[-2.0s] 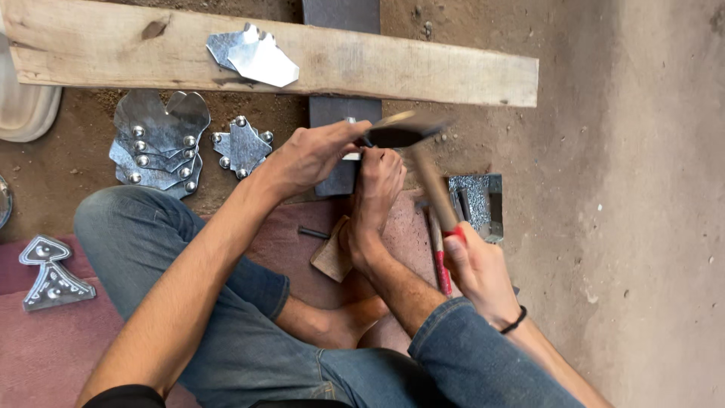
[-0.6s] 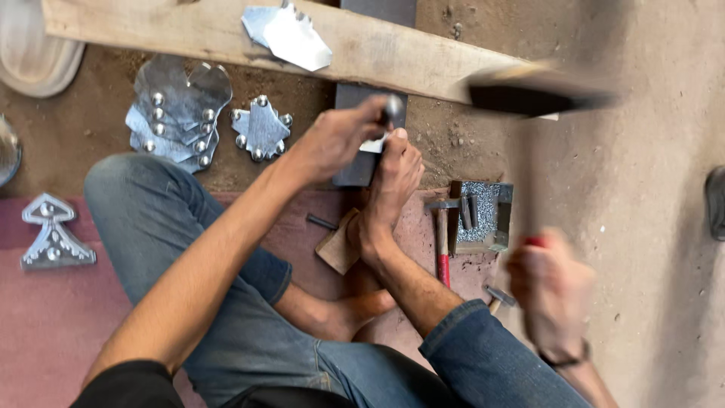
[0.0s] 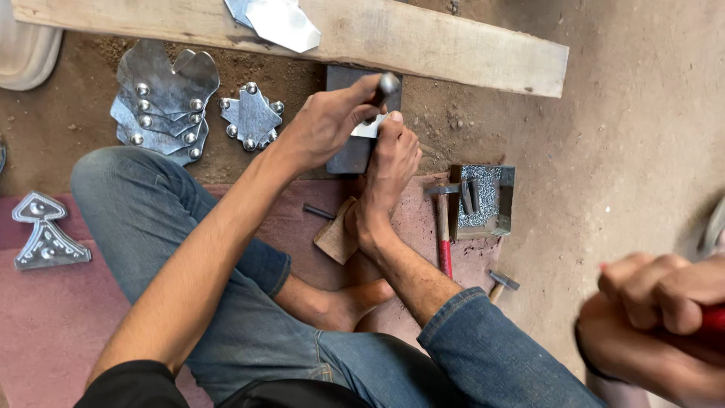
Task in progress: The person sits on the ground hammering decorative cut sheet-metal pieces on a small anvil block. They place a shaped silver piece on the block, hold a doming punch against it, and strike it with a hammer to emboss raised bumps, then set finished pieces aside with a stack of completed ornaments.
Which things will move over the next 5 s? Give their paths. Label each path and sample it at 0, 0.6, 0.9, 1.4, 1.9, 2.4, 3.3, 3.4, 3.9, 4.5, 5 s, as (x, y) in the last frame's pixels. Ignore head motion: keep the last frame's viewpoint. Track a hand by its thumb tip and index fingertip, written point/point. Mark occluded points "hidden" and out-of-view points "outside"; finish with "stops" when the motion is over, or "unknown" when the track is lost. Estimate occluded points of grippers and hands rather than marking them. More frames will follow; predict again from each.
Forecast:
large red-handled hammer: (708, 326) (547, 160) (654, 288) (573, 209) (457, 155) (510, 140) (504, 150) (490, 163) (422, 160) (379, 156) (462, 140)
steel doming punch: (382, 95) (391, 113) (385, 98) (390, 108) (386, 110) (389, 104) (372, 89) (328, 59) (333, 97) (211, 106) (332, 178)
small silver plate with tab: (369, 127) (369, 127) (369, 127) (369, 127) (369, 127) (369, 127) (369, 127) (369, 127) (366, 122) (278, 89) (354, 127)
left hand: (370, 105)/(386, 70) (370, 117)/(389, 88) (370, 112)/(384, 85) (367, 120)/(382, 92) (372, 119)/(389, 92) (373, 113)/(395, 88) (371, 99)/(384, 77) (347, 79)/(348, 56) (351, 107)/(343, 111) (249, 91)/(254, 90) (336, 149)/(345, 135)
right hand: (615, 268)/(566, 261) (441, 173)/(451, 151) (385, 131)/(390, 120) (505, 226)/(480, 234) (468, 222)/(469, 229) (394, 148)/(389, 149) (493, 235)/(481, 250) (484, 241)/(475, 251) (432, 220)/(435, 230) (414, 220)/(413, 231) (405, 125)/(395, 139)

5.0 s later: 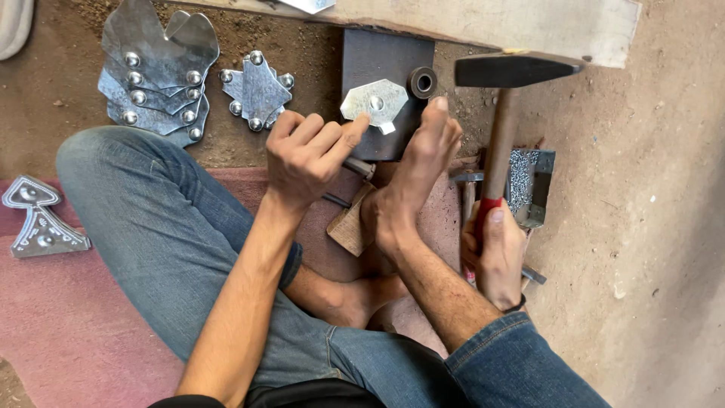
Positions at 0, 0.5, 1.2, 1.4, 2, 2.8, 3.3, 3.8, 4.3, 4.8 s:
large red-handled hammer: (503, 119) (494, 135) (484, 126) (482, 124) outside (455, 207) (480, 270) stops
steel doming punch: (349, 163) (298, 37) (396, 72) (395, 73) (383, 58) (368, 150) (271, 175) (239, 72) outside outside
small silver plate with tab: (375, 103) (375, 101) (375, 101) (375, 101) (375, 101) (377, 89) (309, 200) (284, 201) stops
small silver plate with tab: (308, 5) (308, 5) (308, 5) (308, 5) (308, 5) (308, 5) (308, 5) (308, 5) outside outside
small steel ring die: (423, 83) (423, 83) (423, 83) (423, 83) (423, 83) (423, 83) (403, 91) (383, 92) (381, 94) hidden
left hand: (354, 130)/(365, 113) (349, 83)/(344, 59) (382, 95)/(394, 59) (383, 91)/(395, 53) (385, 72)/(389, 46) (356, 132)/(363, 124) (289, 199)/(283, 182) (254, 76)/(240, 72) outside outside
right hand: (435, 101)/(422, 117) (393, 127)/(392, 118) (397, 115)/(395, 111) (398, 113)/(395, 110) (398, 116)/(393, 113) (396, 133)/(399, 124) (397, 111)/(411, 77) (377, 95)/(401, 58) (385, 85)/(405, 56) (353, 8)/outside

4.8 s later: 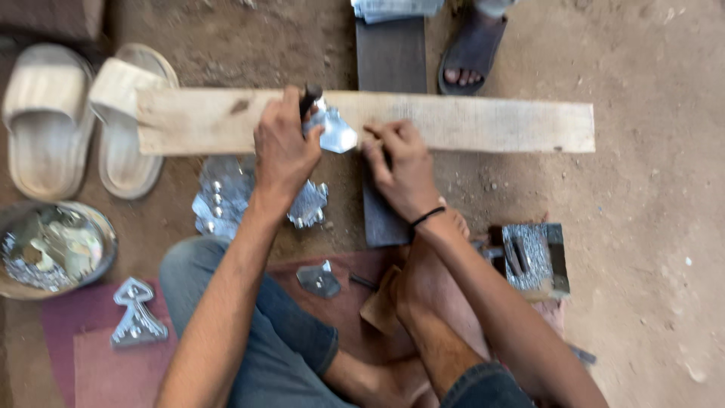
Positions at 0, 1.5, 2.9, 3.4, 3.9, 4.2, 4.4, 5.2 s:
steel doming punch: (308, 102) (368, 186) (352, 184) (305, 230) (341, 260) (343, 258) stops
small silver plate with tab: (332, 130) (394, 194) stops
left hand: (321, 129)/(304, 110) (396, 213)/(384, 179) (396, 206)/(369, 184) (343, 224)/(321, 239) (363, 256)/(350, 261) (363, 255)/(352, 258) stops
right hand: (369, 144)/(370, 128) (415, 191)/(419, 183) (419, 186)/(420, 181) (467, 194)/(463, 189) (433, 215)/(429, 210) (434, 213)/(427, 218) (437, 211)/(431, 215) (432, 216)/(430, 210)

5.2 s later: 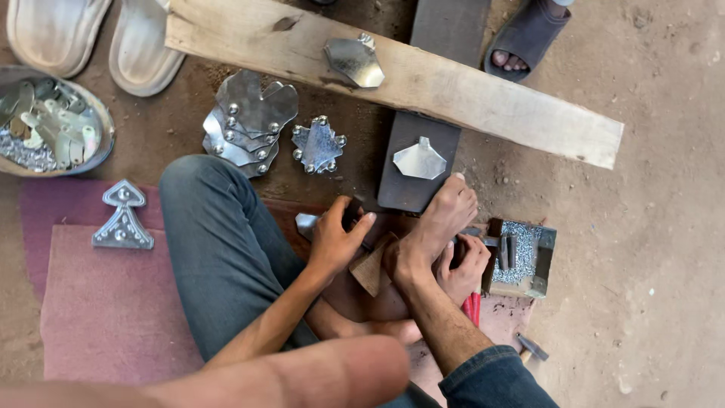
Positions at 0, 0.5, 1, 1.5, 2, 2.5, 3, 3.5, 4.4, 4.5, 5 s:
large red-handled hammer: (468, 297) (468, 297) (468, 297) (468, 297) (485, 261) (520, 252) (665, 231) (724, 311) (697, 329) (662, 259) (495, 195)
steel doming punch: (351, 214) (351, 213) (349, 212) (348, 188) (428, 134) (432, 139) (429, 134) (430, 134) (432, 142) (438, 152) (436, 159)
left hand: (370, 216)/(357, 213) (367, 216)/(358, 211) (366, 215)/(357, 210) (358, 198)/(358, 185) (432, 146)/(439, 125) (430, 150)/(442, 115) (433, 146)/(445, 124) (434, 145)/(435, 112) (431, 154)/(439, 129) (430, 160)/(442, 140) (429, 162)/(445, 143)
right hand: (446, 192)/(445, 186) (449, 184)/(440, 188) (441, 180)/(433, 186) (435, 184)/(441, 174) (433, 184)/(439, 175) (440, 179)/(438, 180) (588, 313)/(569, 297) (632, 310)/(595, 287) (657, 319)/(622, 293) (564, 282)/(541, 276) (517, 267)/(510, 267)

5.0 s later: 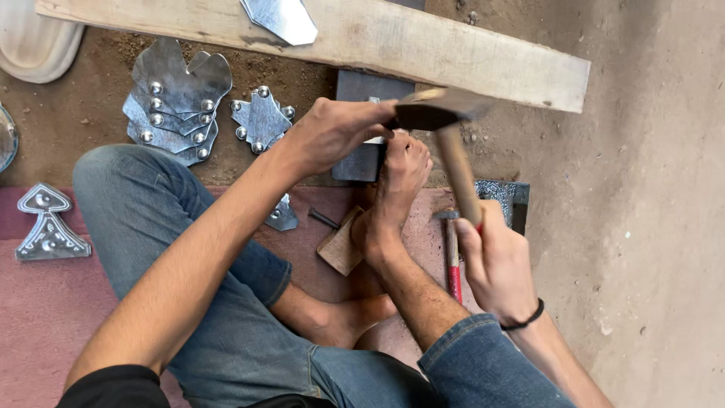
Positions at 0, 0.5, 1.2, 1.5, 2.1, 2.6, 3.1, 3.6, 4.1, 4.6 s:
large red-handled hammer: (450, 150) (462, 152) (598, 193) (694, 286) (446, 160) (481, 161) (423, 163) (420, 146) (431, 181) (461, 156)
steel doming punch: (391, 119) (388, 107) (391, 111) (382, 99) (390, 113) (396, 115) (327, 104) (279, 98) (342, 153) (360, 71)
small silver plate with tab: (375, 138) (375, 138) (375, 138) (375, 138) (375, 138) (375, 138) (368, 127) (325, 60) (366, 112) (366, 113)
left hand: (384, 124)/(398, 100) (383, 119)/(395, 80) (382, 122)/(389, 99) (381, 111)/(387, 85) (381, 125)/(395, 101) (385, 127)/(392, 100) (352, 118)/(341, 118) (293, 71)/(298, 61) (338, 120)/(356, 117) (367, 77)/(374, 56)
right hand: (488, 228)/(482, 228) (487, 231)/(488, 220) (518, 223)/(505, 215) (588, 244)/(557, 241) (483, 230)/(486, 234) (479, 228)/(480, 236) (428, 209)/(434, 210) (429, 200)/(430, 200) (433, 228)/(429, 233) (452, 222)/(439, 226)

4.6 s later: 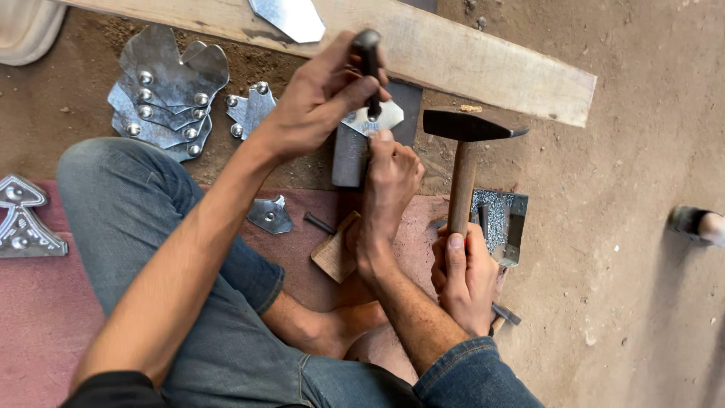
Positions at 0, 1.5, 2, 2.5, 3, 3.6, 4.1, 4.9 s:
large red-handled hammer: (464, 164) (540, 187) (425, 239) stops
steel doming punch: (369, 74) (381, 79) (297, 248) stops
small silver plate with tab: (270, 215) (270, 215) (270, 215) (270, 215) (270, 215) (276, 220) (270, 233) (73, 274)
small silver plate with tab: (373, 117) (373, 117) (373, 117) (233, 183) (259, 209) (257, 208) (265, 226) (72, 266)
left hand: (377, 81)/(385, 58) (389, 87)/(404, 59) (304, 167)/(301, 175) (248, 182)/(231, 158) (265, 197)/(225, 175) (258, 223)/(262, 192) (262, 238)/(273, 219) (115, 278)/(95, 269)
right hand: (455, 233)/(440, 237) (460, 205)/(448, 207) (389, 147)/(388, 147) (385, 143)/(387, 138) (376, 140)/(385, 128) (377, 141)/(386, 130) (385, 127)/(377, 156) (388, 130)/(390, 127)

